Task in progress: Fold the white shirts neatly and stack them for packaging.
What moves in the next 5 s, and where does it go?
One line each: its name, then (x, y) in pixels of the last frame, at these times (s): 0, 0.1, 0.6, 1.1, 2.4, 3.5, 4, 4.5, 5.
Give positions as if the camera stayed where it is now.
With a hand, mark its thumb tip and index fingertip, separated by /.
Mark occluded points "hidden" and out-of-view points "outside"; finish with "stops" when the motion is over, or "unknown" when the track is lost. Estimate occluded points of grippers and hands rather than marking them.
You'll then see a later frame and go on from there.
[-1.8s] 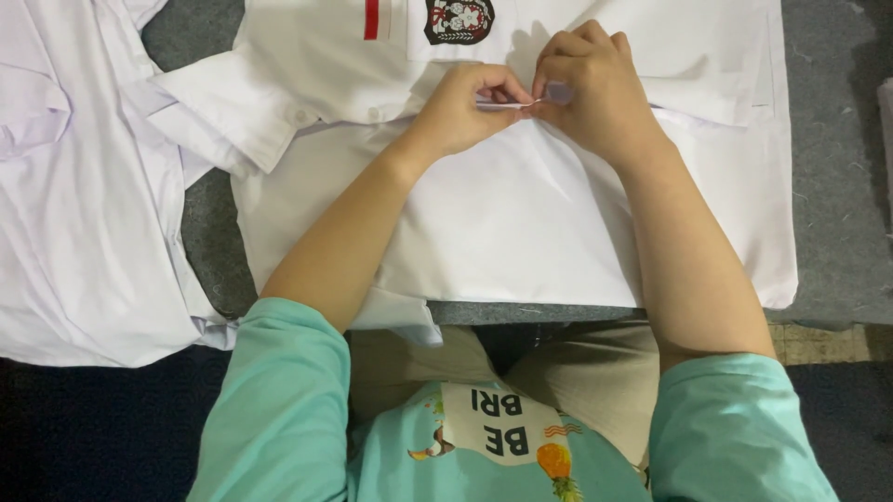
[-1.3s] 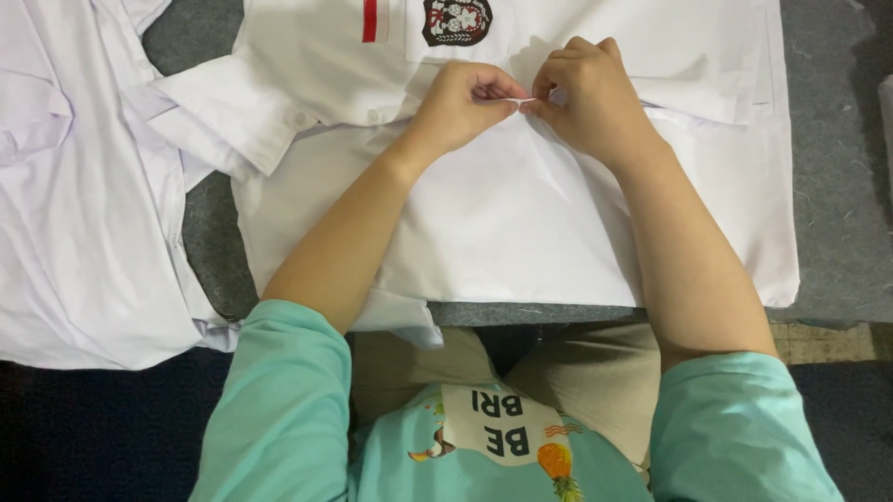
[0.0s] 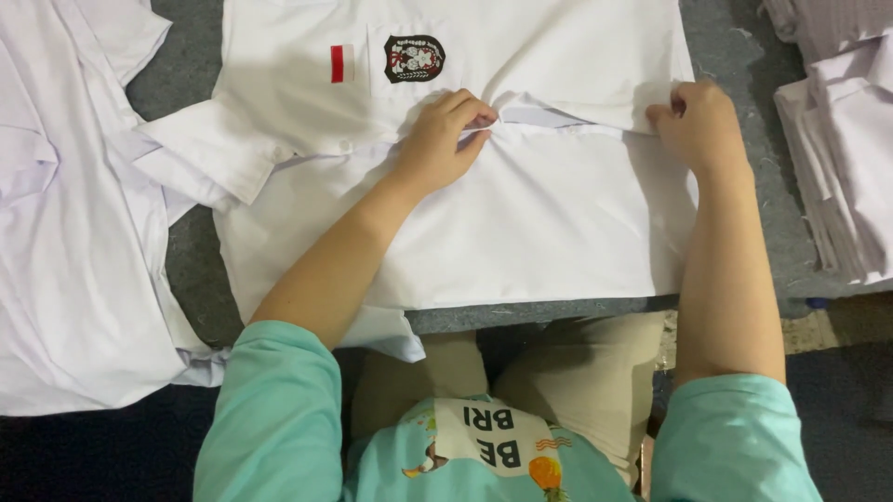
white short-sleeved shirt with pocket badge: (442, 139) (443, 140) (440, 137) (437, 142) (432, 154) (430, 164) stops
left hand: (486, 130)/(494, 124) (486, 133)/(490, 130) (467, 112)/(451, 92) (474, 126)/(445, 79) (549, 118)/(556, 110) (555, 130)/(559, 125) (555, 133)/(560, 129) (557, 140)/(563, 135) (555, 152)/(559, 133)
right hand: (657, 115)/(687, 124) (695, 95)/(708, 109) (660, 98)/(703, 109) (674, 89)/(693, 99) (558, 146)/(556, 136) (566, 157)/(566, 146) (569, 152)/(574, 146) (566, 142)/(581, 133) (567, 145)/(574, 138)

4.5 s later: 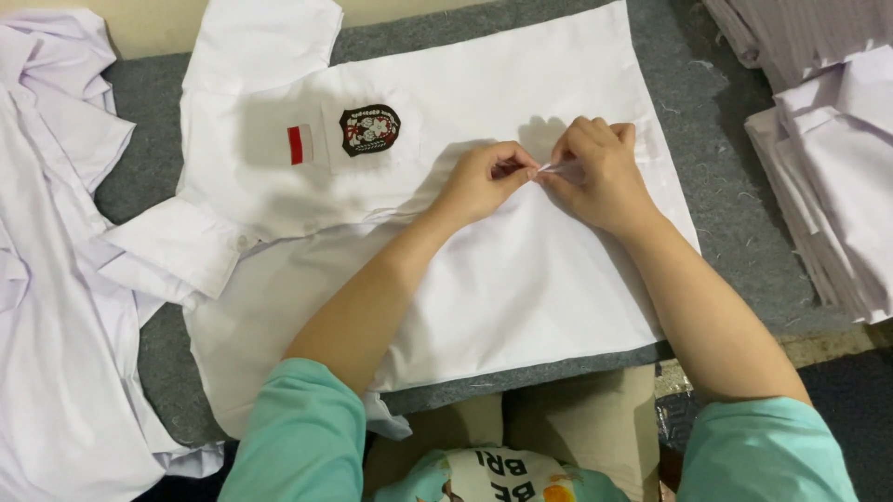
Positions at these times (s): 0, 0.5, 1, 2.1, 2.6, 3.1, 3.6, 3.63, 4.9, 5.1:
white short-sleeved shirt with pocket badge: (406, 213) (407, 213) (408, 213) (406, 219) (406, 237) (408, 232) (403, 203) (403, 202) (419, 209) (424, 212)
left hand: (533, 174)/(538, 168) (534, 184)/(535, 165) (532, 182)/(528, 176) (533, 186)/(538, 178) (527, 211)/(550, 200) (536, 205)/(525, 154) (553, 171)/(572, 146) (556, 167)/(573, 146) (253, 253)/(211, 233) (243, 303)/(174, 292)
right hand: (542, 176)/(555, 166) (543, 179)/(548, 171) (544, 176)/(546, 170) (637, 149)/(655, 159) (639, 143)/(655, 153) (625, 198)/(641, 177) (623, 162)/(627, 149) (621, 161)/(627, 148) (659, 166)/(665, 159) (667, 216)/(691, 217)

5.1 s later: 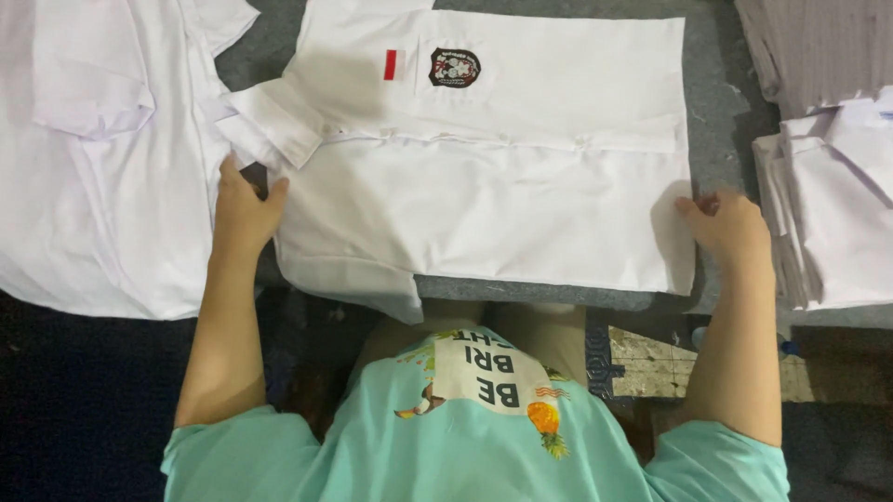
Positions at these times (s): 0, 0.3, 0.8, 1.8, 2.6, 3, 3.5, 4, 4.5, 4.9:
white short-sleeved shirt with pocket badge: (472, 141) (471, 137) (444, 167) (432, 187) (445, 165) (464, 163) (477, 216) (478, 215) (474, 164) (474, 159)
left hand: (284, 182)/(224, 155) (286, 172)/(279, 199) (254, 205)/(237, 235) (198, 196)/(201, 209) (286, 117)/(259, 156) (346, 160)/(351, 179) (298, 164)/(287, 178) (311, 94)/(283, 107) (322, 18)/outside (358, 196)/(335, 200)
right hand: (683, 202)/(703, 211) (687, 204)/(691, 223) (669, 218)/(691, 263) (685, 134)/(696, 141) (608, 150)/(624, 159) (576, 125)/(594, 134) (683, 163)/(696, 173) (693, 102)/(721, 125) (725, 41)/(803, 8) (598, 202)/(618, 212)

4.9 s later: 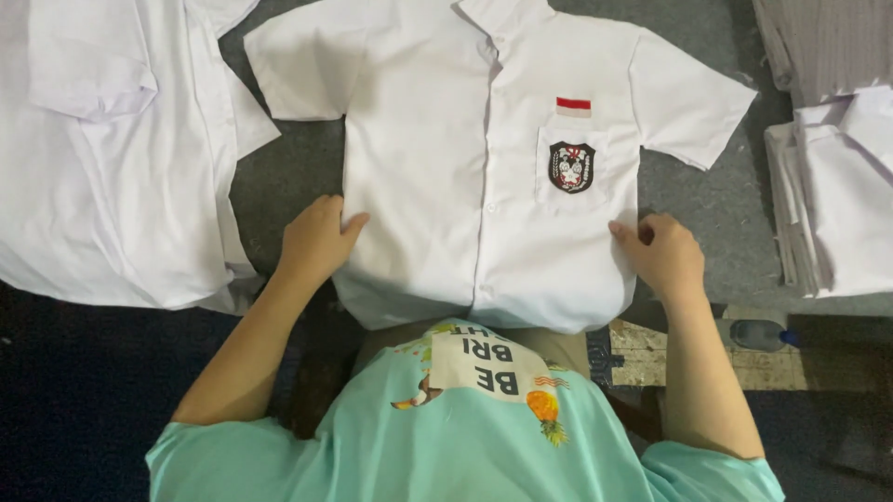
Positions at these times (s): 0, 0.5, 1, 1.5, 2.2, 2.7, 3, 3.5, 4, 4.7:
white short-sleeved shirt with pocket badge: (488, 181) (499, 202) (494, 205) (486, 208) (488, 198) (504, 186) (506, 185) (500, 187) (494, 192) (492, 196)
left hand: (367, 220)/(343, 222) (359, 225)/(328, 206) (546, 96)/(541, 63) (623, 116)/(619, 82) (368, 61)/(362, 35) (286, 63)/(272, 79) (268, 90)/(273, 50) (292, 119)/(268, 65) (410, 74)/(393, 27) (319, 77)/(284, 42)
right hand: (617, 227)/(636, 236) (659, 237)/(683, 259) (585, 106)/(597, 79) (643, 109)/(673, 77) (613, 85)/(638, 54) (411, 90)/(426, 49) (412, 91)/(426, 51) (408, 91)/(422, 51) (416, 87)/(426, 64) (413, 87)/(426, 65)

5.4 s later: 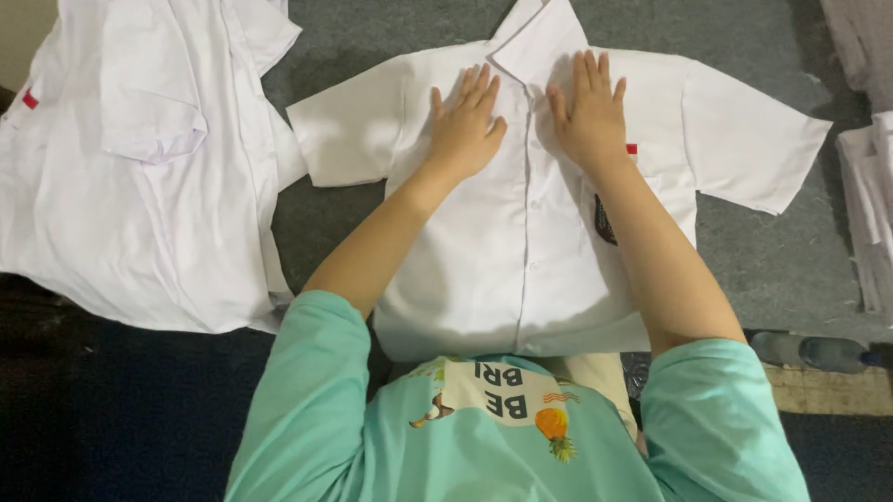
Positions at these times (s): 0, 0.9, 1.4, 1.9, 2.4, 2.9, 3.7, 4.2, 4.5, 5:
left hand: (501, 119)/(496, 77) (513, 227)/(513, 181) (564, 175)/(570, 136) (546, 217)/(562, 185) (442, 208)/(428, 171) (518, 239)/(510, 196) (550, 176)/(526, 123) (504, 85)/(500, 66) (509, 61)/(497, 49) (514, 82)/(508, 54)
right hand: (553, 88)/(580, 55) (540, 236)/(551, 187) (565, 187)/(591, 147) (547, 212)/(560, 167) (630, 236)/(657, 195) (545, 231)/(566, 195) (557, 192)/(588, 140) (522, 120)/(537, 106) (544, 102)/(555, 106) (530, 98)/(551, 34)

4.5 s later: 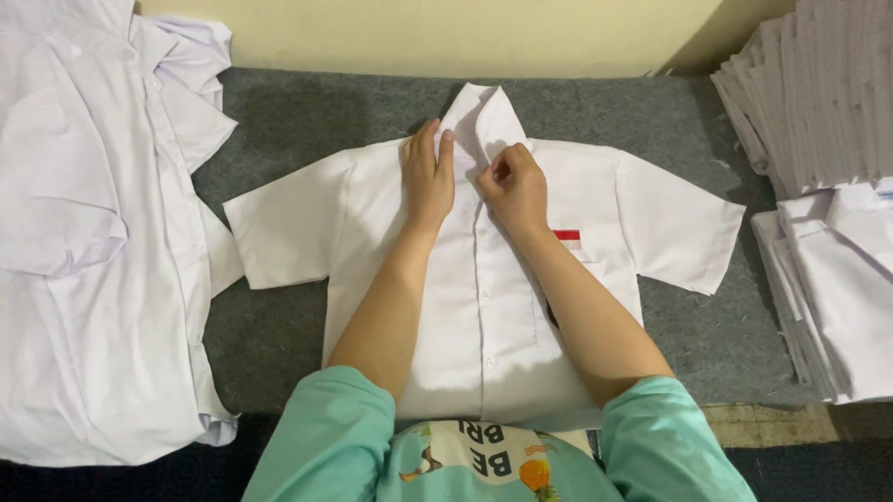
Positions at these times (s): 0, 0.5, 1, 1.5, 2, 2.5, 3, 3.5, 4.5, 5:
left hand: (451, 135)/(440, 123) (459, 151)/(450, 128) (450, 147)/(451, 126) (457, 130)/(460, 129) (451, 127)/(449, 122) (439, 126)/(440, 127) (438, 123)/(442, 123) (455, 117)/(443, 105) (450, 123)/(453, 115) (447, 114)/(439, 71)
right hand: (487, 171)/(497, 175) (473, 169)/(487, 116) (529, 172)/(497, 115) (516, 152)/(524, 132) (512, 153)/(515, 162) (480, 151)/(487, 172) (507, 159)/(512, 158) (494, 151)/(494, 142) (479, 155)/(486, 147) (479, 159)/(488, 167)

